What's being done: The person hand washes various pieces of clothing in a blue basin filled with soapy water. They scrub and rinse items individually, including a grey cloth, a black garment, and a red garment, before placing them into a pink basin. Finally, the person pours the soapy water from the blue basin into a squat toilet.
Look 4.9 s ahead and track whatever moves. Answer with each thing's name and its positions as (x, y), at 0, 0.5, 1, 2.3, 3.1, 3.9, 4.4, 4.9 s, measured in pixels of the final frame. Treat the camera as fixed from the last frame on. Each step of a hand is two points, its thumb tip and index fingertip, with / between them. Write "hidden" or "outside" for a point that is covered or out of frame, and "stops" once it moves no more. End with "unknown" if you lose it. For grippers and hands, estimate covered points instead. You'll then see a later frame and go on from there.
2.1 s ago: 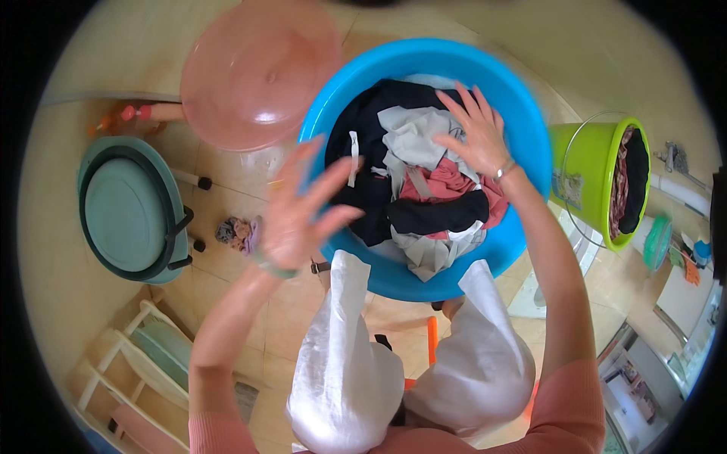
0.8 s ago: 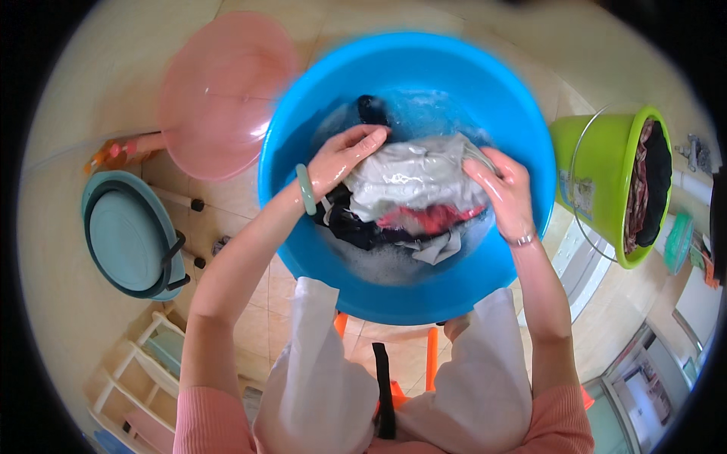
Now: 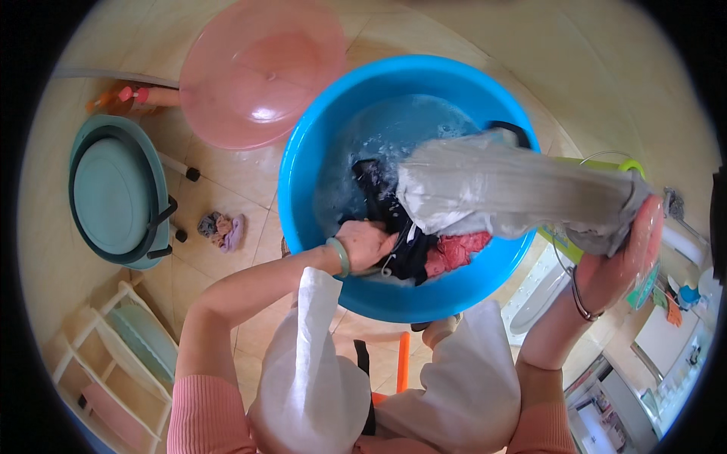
grey cloth: (511, 191) (402, 155) (403, 160) (467, 160) (420, 151) (418, 167) (416, 157) (422, 150)
black garment with white trim: (395, 233) (401, 255) (390, 258) (364, 241) (396, 233) stops
left hand: (397, 238)/(380, 246) (383, 301)/(384, 293) (396, 177)/(420, 159) (419, 235)/(427, 208) (408, 148)/(396, 134) (401, 127)/(409, 132) (404, 129)/(392, 120) (402, 110)/(426, 132)
right hand: (654, 208)/(640, 182) (468, 114)/(472, 96) (446, 214)/(468, 186) (509, 145)/(495, 135) (431, 154)/(433, 145) (440, 143)/(441, 143) (421, 146)/(432, 134) (362, 186)/(376, 182)

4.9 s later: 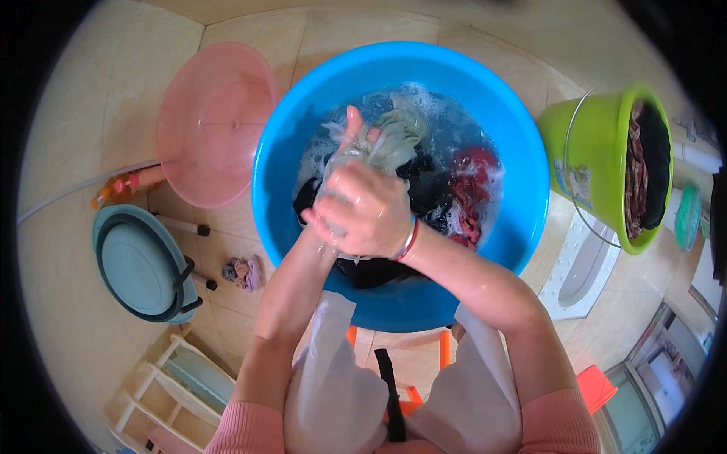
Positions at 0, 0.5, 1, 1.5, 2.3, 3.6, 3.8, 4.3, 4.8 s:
grey cloth: (375, 153) (393, 152) (370, 154) (387, 170) (359, 158) (206, 122) (325, 135) (343, 140) (356, 149)
left hand: (346, 116)/(380, 130) (340, 134)/(353, 133) (355, 120)/(384, 124) (362, 143)/(373, 143) (280, 163)/(277, 154) unknown
right hand: (318, 213)/(327, 206) (428, 131)/(438, 118) (343, 216)/(348, 202) (394, 131)/(399, 132) (427, 180)/(438, 169) (412, 116)/(374, 125) (422, 119)/(419, 110) (389, 138)/(396, 127) (360, 135)/(368, 145)

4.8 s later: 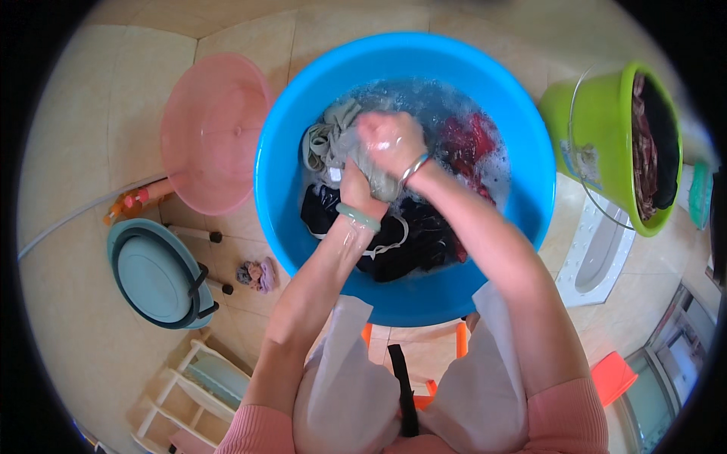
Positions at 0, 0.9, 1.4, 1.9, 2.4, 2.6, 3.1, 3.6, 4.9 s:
grey cloth: (350, 148) (331, 152) (347, 155) (358, 147) (365, 160) (354, 164) (353, 157) (356, 163) (362, 157)
left hand: (352, 145)/(369, 134) (345, 136)/(364, 132) (348, 150)/(369, 145) (339, 147)/(358, 142) (342, 159)/(359, 143) (348, 152)/(371, 141) (342, 147)/(359, 147) (344, 146)/(358, 138) (312, 171)/(306, 179)
right hand: (350, 133)/(361, 142) (364, 156)/(367, 150) (362, 135)/(371, 141) (396, 127)/(405, 128) (310, 214)/(322, 209) (365, 124)/(369, 134) (395, 120)/(402, 125) (316, 228)/(322, 220) (407, 116)/(411, 115)

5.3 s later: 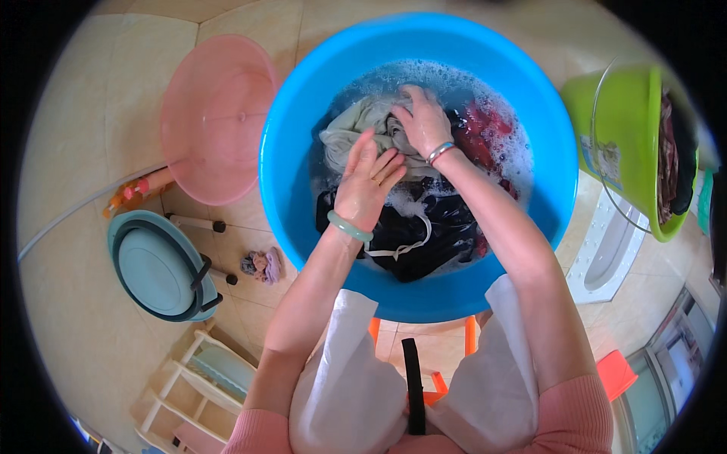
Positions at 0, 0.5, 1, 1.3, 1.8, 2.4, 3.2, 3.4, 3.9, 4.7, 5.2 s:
grey cloth: (373, 134) (376, 162) (381, 145) (385, 143) (417, 158) (424, 157) (414, 172) (417, 182) (375, 169) (425, 187) (434, 185)
left hand: (359, 142)/(372, 137) (356, 136)/(377, 132) (318, 150)/(336, 146) (335, 132)/(355, 134) (386, 132)/(412, 131) (428, 161)/(413, 155) (397, 178)/(411, 174) (392, 172)/(405, 184) (356, 169)/(342, 167) (400, 171)/(408, 177) (396, 167)/(411, 164)
right hand: (390, 113)/(395, 95) (320, 234)/(326, 215) (394, 119)/(409, 108) (385, 130)/(399, 117) (415, 211)/(410, 194) (411, 179)/(420, 180) (402, 168)/(415, 176) (394, 146)/(407, 151) (385, 151)/(390, 136) (406, 147)/(411, 145) (389, 138)/(396, 141)

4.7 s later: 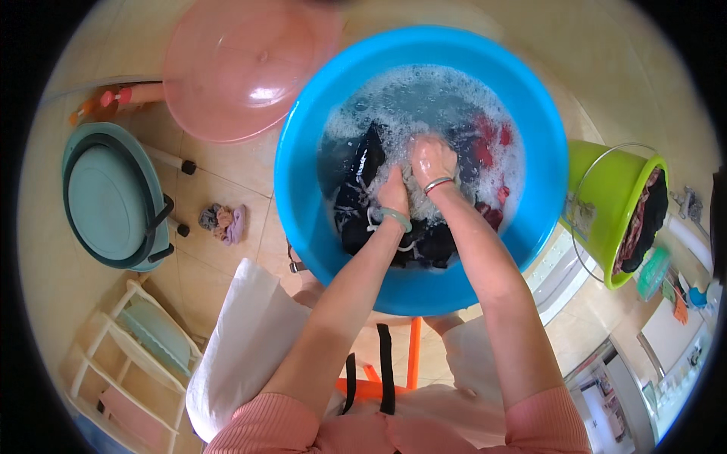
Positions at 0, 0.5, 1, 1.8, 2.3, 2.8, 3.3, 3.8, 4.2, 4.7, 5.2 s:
grey cloth: (415, 187) (424, 188) (423, 190) (428, 177) (424, 183) (430, 195) (418, 187) (422, 182) stops
left hand: (396, 166)/(397, 173) (393, 161)/(404, 162) (393, 164)/(391, 170) (389, 162)/(398, 161) (391, 160)/(401, 161) (406, 178)/(399, 178) (405, 181)/(398, 174) (407, 176)/(404, 171) (386, 158)/(399, 157) (392, 167)/(399, 165) (396, 168)/(402, 166)
right hand: (412, 146)/(416, 145) (402, 132)/(405, 137) (395, 153)/(401, 161) (394, 135)/(402, 141) (394, 129)/(400, 134) (388, 168)/(398, 175) (382, 194)/(391, 201) (387, 168)/(394, 170) (397, 128)/(403, 137) (391, 156)/(400, 166) (399, 206)/(399, 191)

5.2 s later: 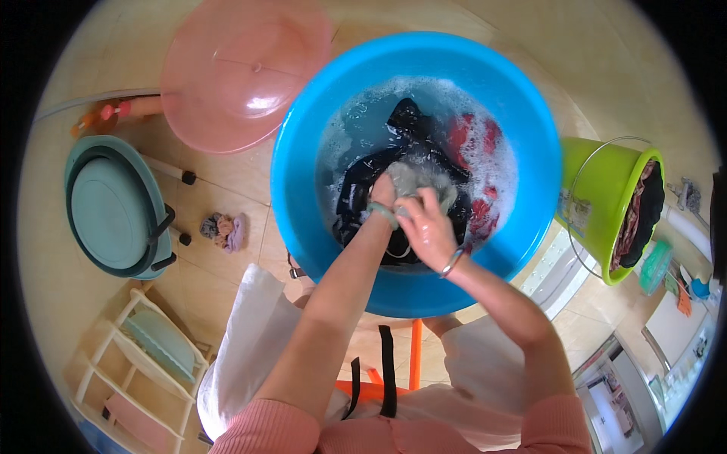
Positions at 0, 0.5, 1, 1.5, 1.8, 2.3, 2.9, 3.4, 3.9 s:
grey cloth: (420, 185) (437, 182) (423, 181) (421, 187) (436, 179) (425, 178) (423, 183) (435, 193) (431, 180)
left hand: (401, 171)/(407, 170) (400, 161)/(408, 159) (404, 155)/(416, 153) (401, 158)/(410, 159) (397, 152)/(411, 151) (402, 150)/(413, 151) (399, 156)/(411, 158) (420, 178)/(414, 176) (421, 173)/(416, 168)
right hand: (403, 208)/(403, 194) (402, 160)/(408, 159) (410, 129)/(420, 131) (404, 144)/(413, 152) (403, 142)/(413, 139) (418, 121)/(418, 128) (418, 133)/(419, 135) (407, 165)/(414, 171) (404, 201)/(415, 211)

